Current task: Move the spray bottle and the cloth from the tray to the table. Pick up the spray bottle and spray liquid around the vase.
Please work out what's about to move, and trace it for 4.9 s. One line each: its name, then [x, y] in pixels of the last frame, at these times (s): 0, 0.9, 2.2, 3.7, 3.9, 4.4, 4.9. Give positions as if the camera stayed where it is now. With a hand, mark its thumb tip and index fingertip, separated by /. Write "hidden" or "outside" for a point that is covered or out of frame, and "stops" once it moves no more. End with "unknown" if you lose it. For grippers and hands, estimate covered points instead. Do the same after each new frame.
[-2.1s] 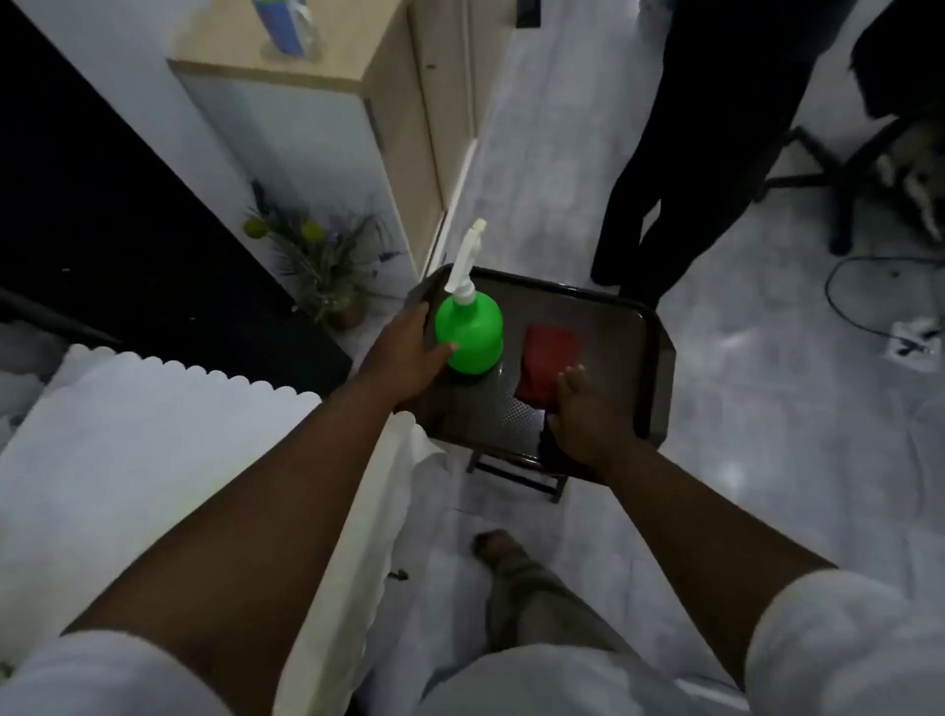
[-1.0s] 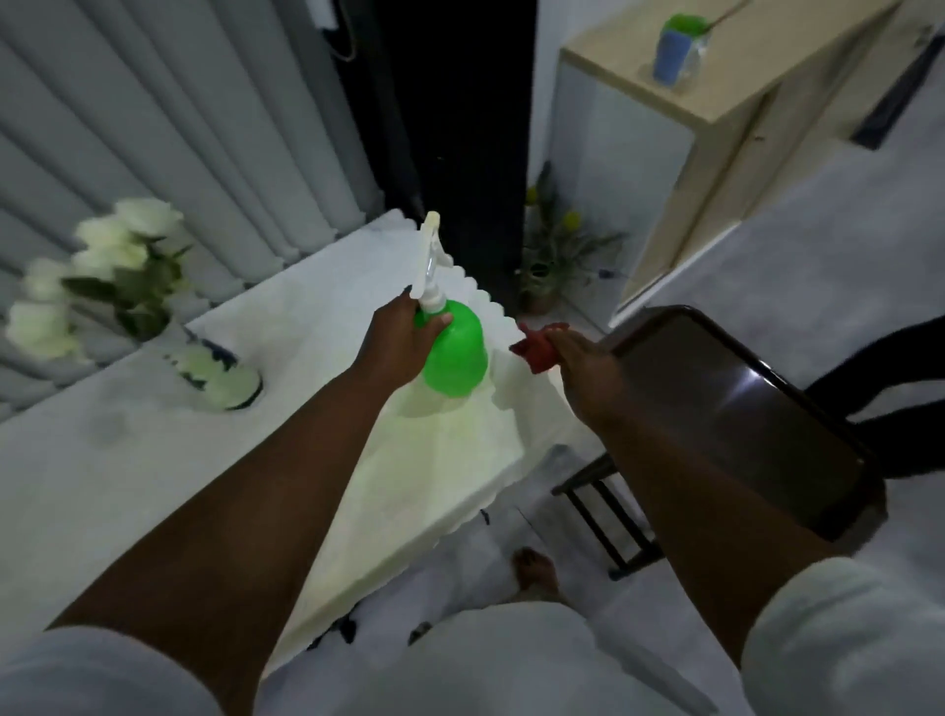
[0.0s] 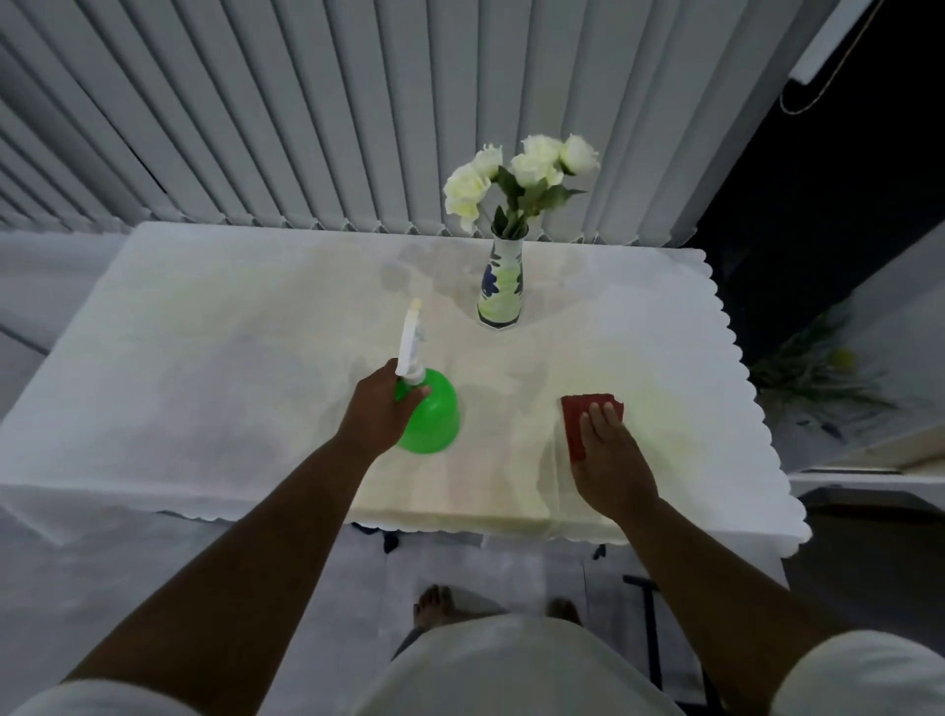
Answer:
green spray bottle: [424, 400] [506, 364] [571, 448] [636, 454] [634, 467] [595, 401] [577, 386]
blue and white vase with white roses: [502, 279] [502, 279] [461, 235] [482, 251] [484, 255] [491, 269] [500, 276]
left hand: [425, 386]/[412, 373] [476, 296]/[453, 274] [480, 170]/[478, 149] [468, 196]/[477, 161] [471, 205]/[478, 170] [509, 238]/[490, 207] [518, 255]/[498, 228]
right hand: [581, 461]/[591, 418] [517, 328]/[516, 306] [535, 360]/[524, 348] [588, 345]/[581, 347] [586, 365]/[579, 361] [594, 352]/[594, 323] [585, 350]/[582, 329]

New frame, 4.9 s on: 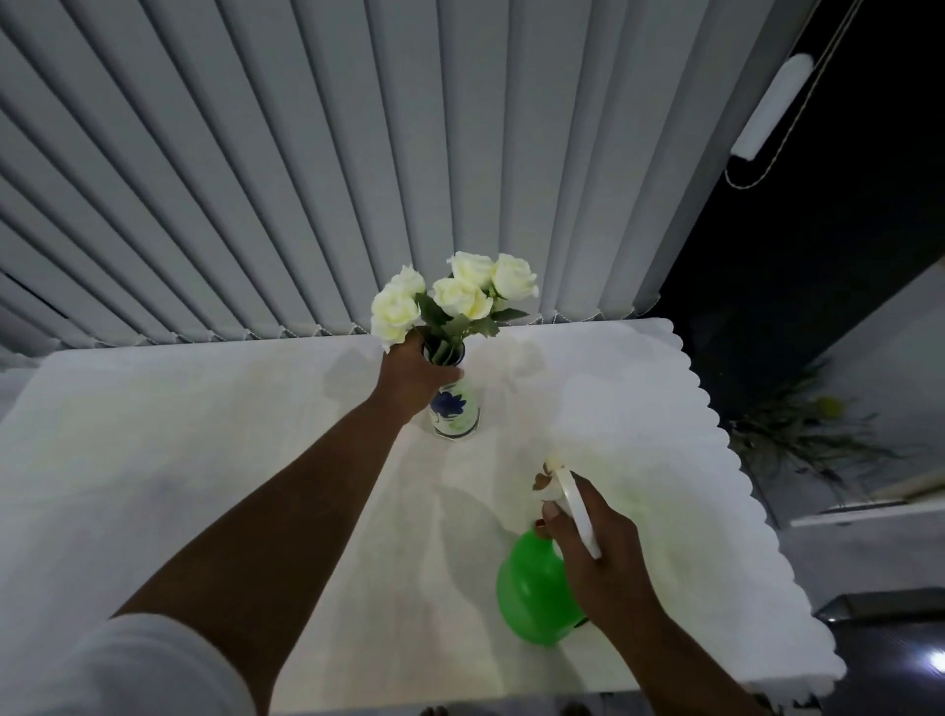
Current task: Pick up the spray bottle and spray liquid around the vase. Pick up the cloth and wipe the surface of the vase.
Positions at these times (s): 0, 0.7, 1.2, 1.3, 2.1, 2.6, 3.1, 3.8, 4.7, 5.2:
green spray bottle: [543, 574] [426, 570] [169, 604] [157, 609] [231, 574] stops
red cloth: [562, 566] [562, 566] [562, 566] [562, 566] [562, 566] [568, 546] [533, 416] [425, 481] [486, 575] [519, 593]
blue and white vase with white roses: [450, 391] [447, 396] [447, 396] [447, 396] [447, 396] [453, 398] [447, 408] [424, 485] [435, 481] [442, 501]
left hand: [465, 374]/[441, 341] [403, 524]/[399, 457] [286, 594]/[244, 530] [274, 590]/[237, 531] [420, 589]/[373, 549] [474, 371]/[445, 348] [454, 343]/[437, 331] [428, 392]/[425, 371] [454, 350]/[428, 354] [433, 380]/[435, 366]
right hand: [550, 507]/[542, 483] [446, 476]/[444, 457] [195, 538]/[242, 480] [183, 541]/[229, 486] [525, 535]/[550, 493] [580, 616]/[574, 557] [545, 429]/[546, 373] [444, 492]/[445, 415] [414, 602]/[498, 485] [412, 660]/[491, 473]

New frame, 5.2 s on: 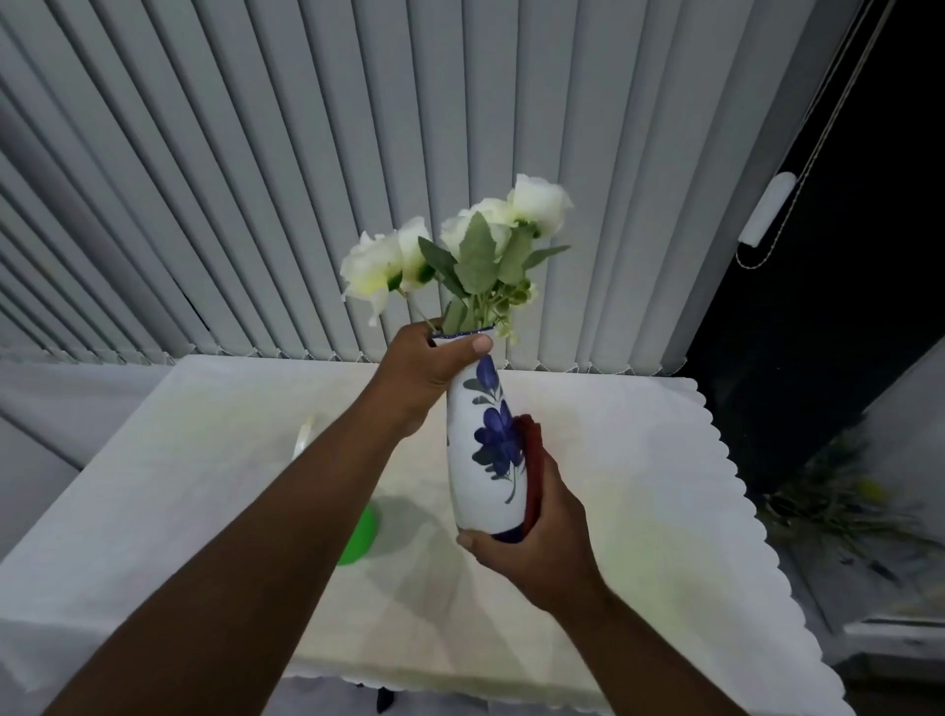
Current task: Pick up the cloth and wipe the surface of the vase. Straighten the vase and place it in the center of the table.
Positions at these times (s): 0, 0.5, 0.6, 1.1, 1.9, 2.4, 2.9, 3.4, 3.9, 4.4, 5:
red cloth: [530, 469] [507, 430] [527, 414] [538, 464] [536, 454] [530, 402] [528, 442] [537, 459] [561, 529] [579, 570] [579, 570]
blue and white vase with white roses: [484, 435] [485, 450] [492, 450] [493, 430] [494, 423] [493, 419] [499, 441] [494, 423] [478, 411] [488, 409] [492, 405]
left hand: [490, 337]/[491, 337] [530, 350]/[507, 354] [527, 355]/[515, 349] [519, 329]/[490, 333] [516, 331]/[488, 339] [506, 329]/[492, 325] [542, 362]/[506, 363] [523, 328]/[487, 339] [507, 343]/[461, 336] [514, 362]/[483, 352] [489, 384]/[483, 361]
right hand: [451, 540]/[519, 422] [430, 485]/[511, 372] [444, 468]/[502, 362] [456, 513]/[527, 432] [455, 507]/[529, 422] [453, 470]/[506, 361] [453, 487]/[524, 397] [476, 488]/[508, 422] [564, 556]/[569, 521] [489, 449]/[519, 413] [483, 422]/[493, 390]

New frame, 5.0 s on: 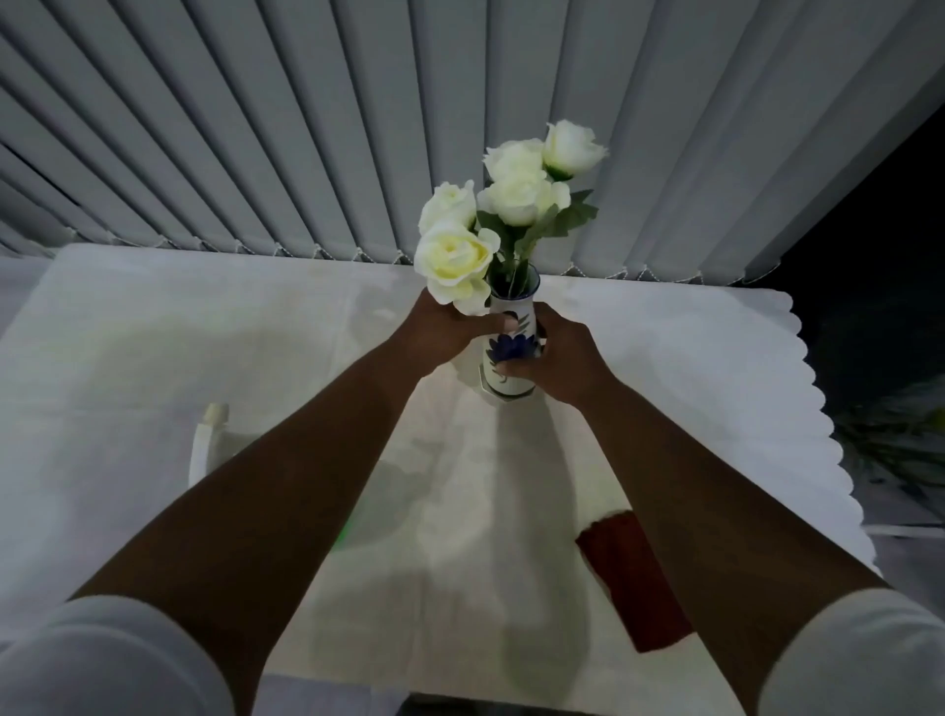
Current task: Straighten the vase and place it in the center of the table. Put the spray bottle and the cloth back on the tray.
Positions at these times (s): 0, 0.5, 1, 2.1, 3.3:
green spray bottle: [258, 495] [258, 495] [258, 495] [258, 495] outside
red cloth: [635, 580] [635, 580] [635, 580] [622, 563] outside
left hand: [512, 326]/[501, 281] [495, 348]/[491, 325] [504, 346]/[493, 315] [280, 531]/[215, 514] outside
right hand: [498, 372]/[513, 320] [494, 380]/[508, 332] [499, 388]/[515, 339] [628, 618]/[632, 563] outside

